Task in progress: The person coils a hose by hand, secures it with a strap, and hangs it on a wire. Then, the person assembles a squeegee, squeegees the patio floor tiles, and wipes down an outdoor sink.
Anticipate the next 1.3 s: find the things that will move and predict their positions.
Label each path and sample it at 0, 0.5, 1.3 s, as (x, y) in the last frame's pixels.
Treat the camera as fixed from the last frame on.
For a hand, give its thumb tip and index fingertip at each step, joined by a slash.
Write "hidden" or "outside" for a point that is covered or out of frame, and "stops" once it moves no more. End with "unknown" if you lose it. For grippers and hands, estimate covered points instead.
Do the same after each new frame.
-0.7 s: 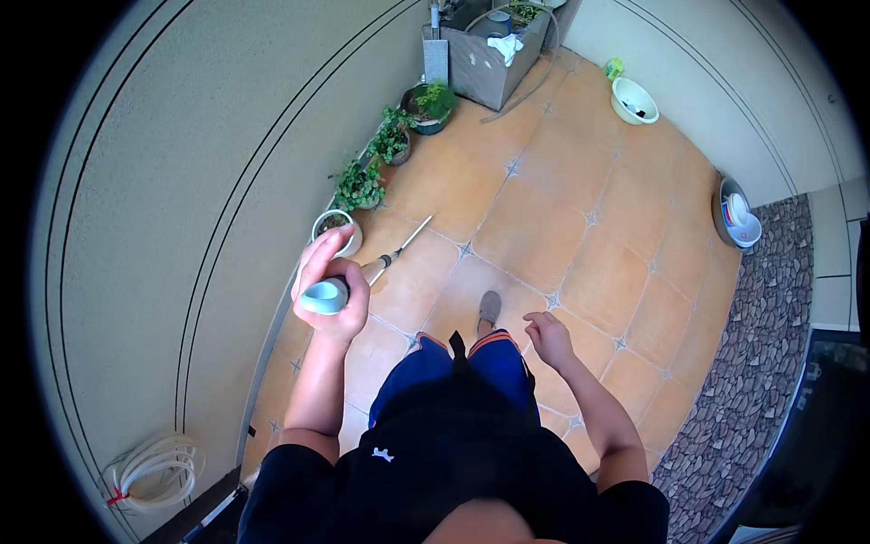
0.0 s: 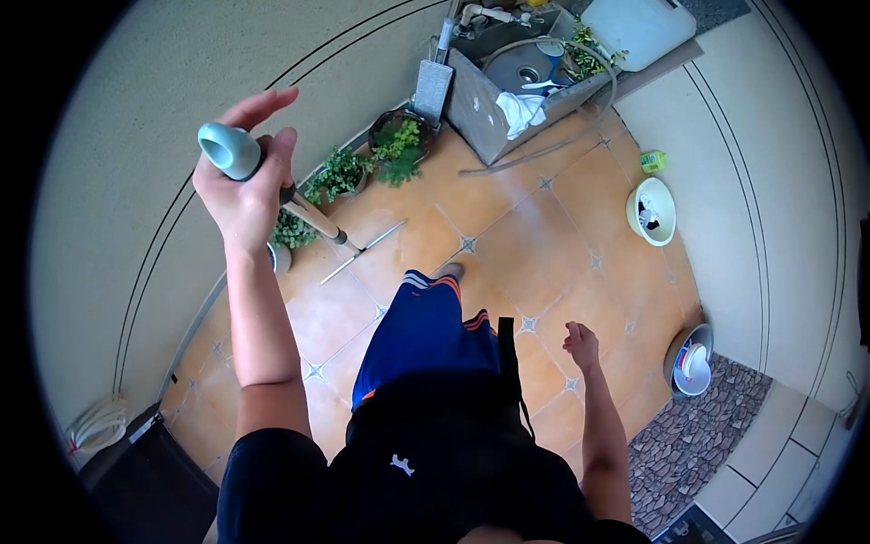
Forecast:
long-handled floor squeegee: (310, 215) (307, 137) (373, 73)
left hand: (286, 136)/(269, 97) (230, 30)/(219, 38) (498, 115)/(485, 104)
right hand: (572, 322)/(565, 327) (617, 235)/(615, 239) (484, 81)/(477, 80)

